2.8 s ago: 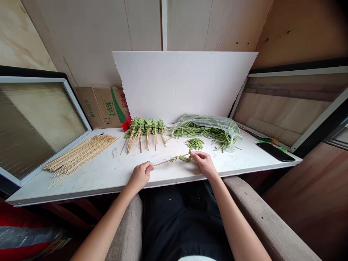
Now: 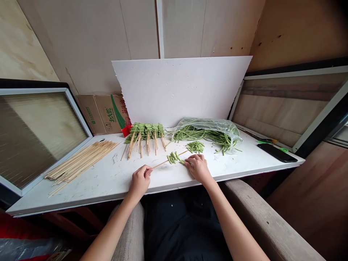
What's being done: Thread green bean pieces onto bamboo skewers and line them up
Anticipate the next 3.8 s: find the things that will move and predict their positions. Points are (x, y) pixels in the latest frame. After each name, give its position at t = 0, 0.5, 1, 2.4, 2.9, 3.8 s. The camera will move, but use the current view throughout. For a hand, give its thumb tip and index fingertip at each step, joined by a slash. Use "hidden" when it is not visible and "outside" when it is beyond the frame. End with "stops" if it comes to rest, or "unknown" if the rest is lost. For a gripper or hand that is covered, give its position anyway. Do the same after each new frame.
green bean piece: (184, 162) (192, 152) (195, 154) (192, 156) stops
right hand: (186, 162)/(185, 161) (193, 154)/(191, 153) (196, 153)/(191, 154) (194, 155)/(190, 156) (192, 157)/(190, 159) (192, 157)/(189, 157)

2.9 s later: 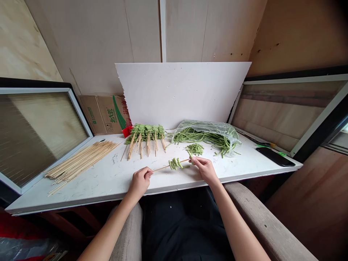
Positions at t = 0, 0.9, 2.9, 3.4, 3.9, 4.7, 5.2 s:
green bean piece: (190, 157) (189, 157) (187, 155) (187, 156) (187, 156) (188, 159) (182, 161)
right hand: (191, 160)/(189, 162) (191, 160)/(188, 159) (180, 195)/(178, 195) (189, 200)/(184, 201) (182, 186)/(184, 191) (189, 161)/(189, 163) (187, 161)/(185, 164)

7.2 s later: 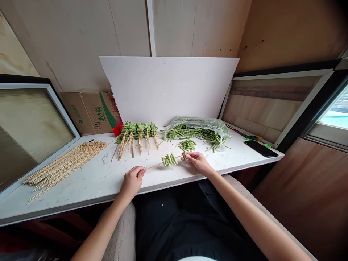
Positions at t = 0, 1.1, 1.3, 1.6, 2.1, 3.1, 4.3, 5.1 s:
green bean piece: (184, 155) (183, 156) (183, 156) (184, 155) (181, 160) (178, 159) (174, 160) (169, 161)
right hand: (186, 154)/(182, 157) (185, 155)/(181, 159) (185, 156)/(181, 159) (185, 155)/(185, 157) (182, 159)/(182, 161) (192, 150)/(187, 149) (192, 126)/(189, 121) unknown

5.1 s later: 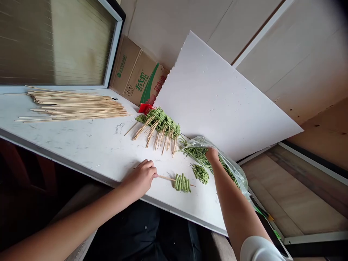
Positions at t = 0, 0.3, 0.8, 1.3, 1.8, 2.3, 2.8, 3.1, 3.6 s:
whole long green bean: hidden (203, 149) (212, 149) (221, 146) (236, 143) (241, 136) (236, 123) (235, 116) (191, 61)

